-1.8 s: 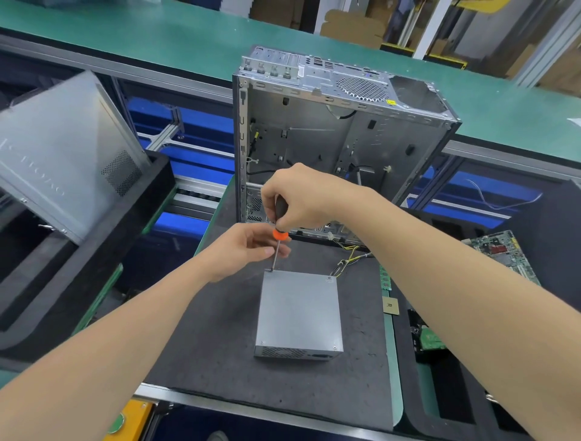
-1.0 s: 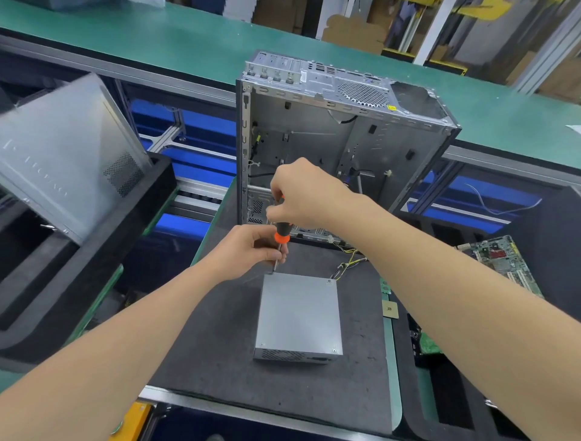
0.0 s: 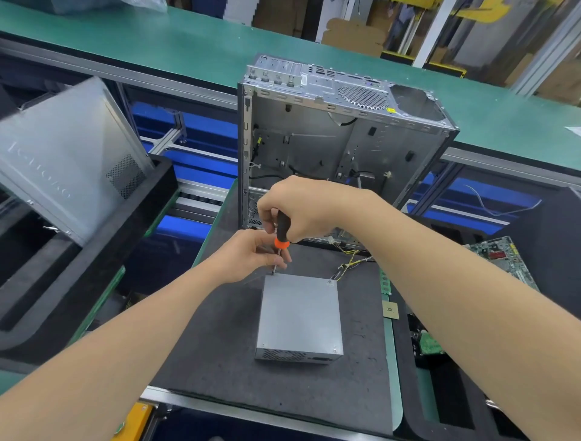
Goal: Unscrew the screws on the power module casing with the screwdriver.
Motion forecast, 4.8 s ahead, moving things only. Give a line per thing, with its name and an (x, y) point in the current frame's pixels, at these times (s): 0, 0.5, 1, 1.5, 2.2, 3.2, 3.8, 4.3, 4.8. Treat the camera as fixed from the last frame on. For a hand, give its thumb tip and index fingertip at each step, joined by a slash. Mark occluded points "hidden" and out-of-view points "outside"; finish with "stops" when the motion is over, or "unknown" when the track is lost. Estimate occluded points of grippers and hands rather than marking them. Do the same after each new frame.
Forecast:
orange and black screwdriver: (281, 242) (279, 240) (281, 241) (280, 239) (281, 240) (281, 241) (289, 234) (283, 241) (316, 238)
left hand: (282, 260)/(287, 259) (278, 257)/(284, 260) (277, 257)/(284, 262) (279, 256)/(287, 260) (281, 256)/(289, 259) (270, 273)/(279, 267) (267, 263)/(267, 265) (231, 277)/(230, 275) (257, 249)/(266, 246)
right hand: (286, 237)/(274, 230) (281, 230)/(278, 226) (248, 218)/(285, 210) (287, 228)/(277, 232) (276, 224)/(283, 219) (288, 235)/(279, 232) (296, 224)/(287, 223) (286, 234)/(280, 229) (320, 224)/(317, 220)

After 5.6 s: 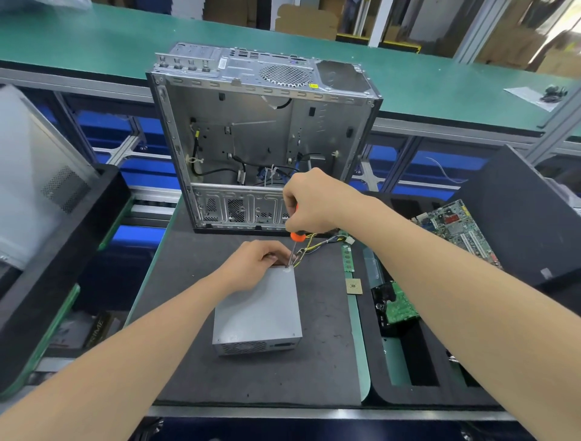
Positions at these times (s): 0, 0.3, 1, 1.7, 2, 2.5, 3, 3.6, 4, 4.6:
left hand: (266, 256)/(289, 259) (265, 255)/(288, 260) (295, 254)/(301, 256) (296, 255)/(302, 260) (294, 256)/(299, 261) (294, 254)/(299, 260) (294, 256)/(301, 263) (292, 257)/(297, 263) stops
right hand: (295, 222)/(297, 219) (292, 220)/(295, 217) (273, 201)/(296, 200) (300, 220)/(295, 220) (257, 205)/(289, 199) (287, 217)/(302, 213) (282, 193)/(293, 192) (287, 218)/(292, 215) (291, 200)/(299, 197) (290, 215)/(301, 208)

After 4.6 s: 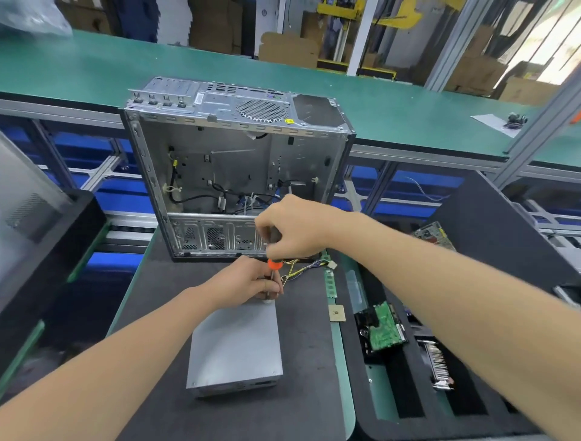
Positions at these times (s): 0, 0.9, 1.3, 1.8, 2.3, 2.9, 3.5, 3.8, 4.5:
left hand: (274, 285)/(276, 294) (272, 288)/(274, 296) (275, 285)/(278, 297) (273, 288)/(275, 295) (273, 286)/(275, 294) (276, 286)/(273, 293) (270, 279)/(280, 281) (274, 281)/(280, 285) (270, 265)/(263, 267)
right hand: (268, 248)/(279, 240) (256, 248)/(268, 249) (274, 227)/(272, 224) (258, 247)/(265, 242) (257, 242)/(272, 235) (244, 232)/(269, 228) (260, 247)/(264, 245) (245, 224)/(275, 221) (277, 256)/(265, 252)

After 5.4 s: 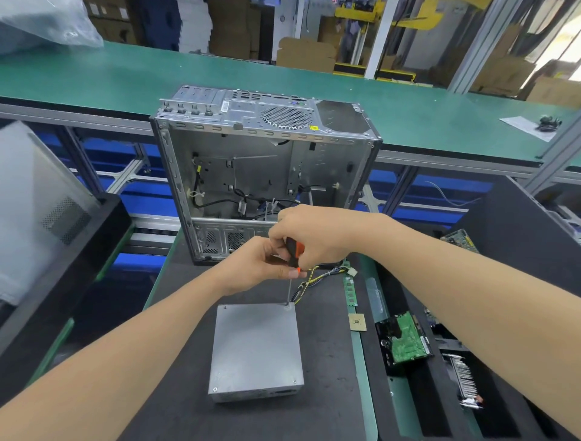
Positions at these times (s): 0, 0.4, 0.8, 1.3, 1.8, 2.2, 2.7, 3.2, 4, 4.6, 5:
left hand: (299, 274)/(295, 268) (303, 274)/(312, 260) (299, 277)/(296, 273) (301, 274)/(307, 263) (301, 273)/(303, 266) (299, 273)/(305, 263) (297, 278)/(302, 271) (294, 276)/(296, 270) (293, 276)/(298, 267) (298, 277)/(301, 262) (293, 278)/(292, 271)
right hand: (299, 265)/(288, 256) (275, 238)/(299, 235) (297, 271)/(291, 261) (274, 246)/(294, 242) (280, 259)/(282, 249) (279, 247)/(283, 242) (258, 241)/(292, 234) (293, 262)/(286, 260) (284, 261)/(280, 256) (263, 236)/(291, 239) (295, 253)/(286, 264)

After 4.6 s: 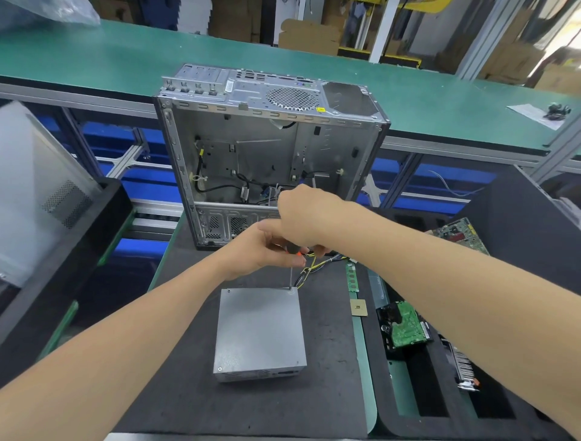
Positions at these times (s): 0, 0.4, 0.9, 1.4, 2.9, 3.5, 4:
orange and black screwdriver: (295, 252) (292, 248) (297, 250) (296, 249) (286, 237) (245, 249) (227, 277)
left hand: (302, 261)/(305, 247) (297, 262)/(296, 255) (305, 263)/(310, 245) (306, 266)/(299, 257) (224, 257)/(224, 260) (199, 308)/(199, 304) (207, 305)/(218, 298)
right hand: (268, 219)/(296, 223) (300, 237)/(291, 248) (275, 220)/(299, 220) (301, 241)/(291, 244) (289, 224)/(286, 219) (246, 248)/(244, 234) (219, 261)/(225, 255)

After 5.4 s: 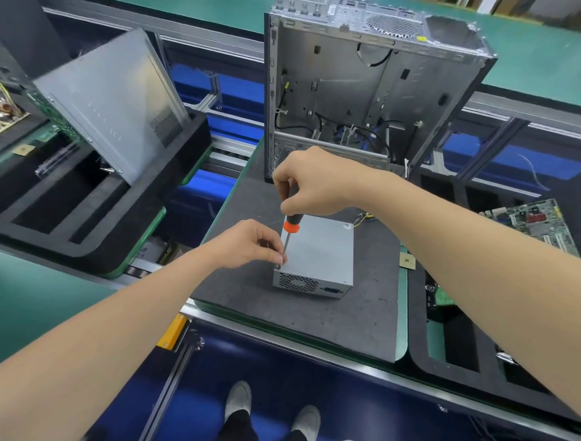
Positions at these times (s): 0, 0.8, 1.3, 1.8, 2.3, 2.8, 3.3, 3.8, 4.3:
orange and black screwdriver: (291, 225) (295, 213) (298, 217) (298, 218) (296, 212) (297, 216) (293, 215) stops
left hand: (284, 257)/(286, 260) (295, 262)/(291, 251) (294, 237)/(302, 234) stops
right hand: (285, 206)/(292, 205) (289, 190)/(304, 190) (292, 215)/(299, 206) (260, 186)/(295, 184) (305, 199)/(296, 201) (272, 166)/(309, 195) (311, 191)/(297, 209) (280, 182)/(302, 186) (296, 203)/(285, 209)

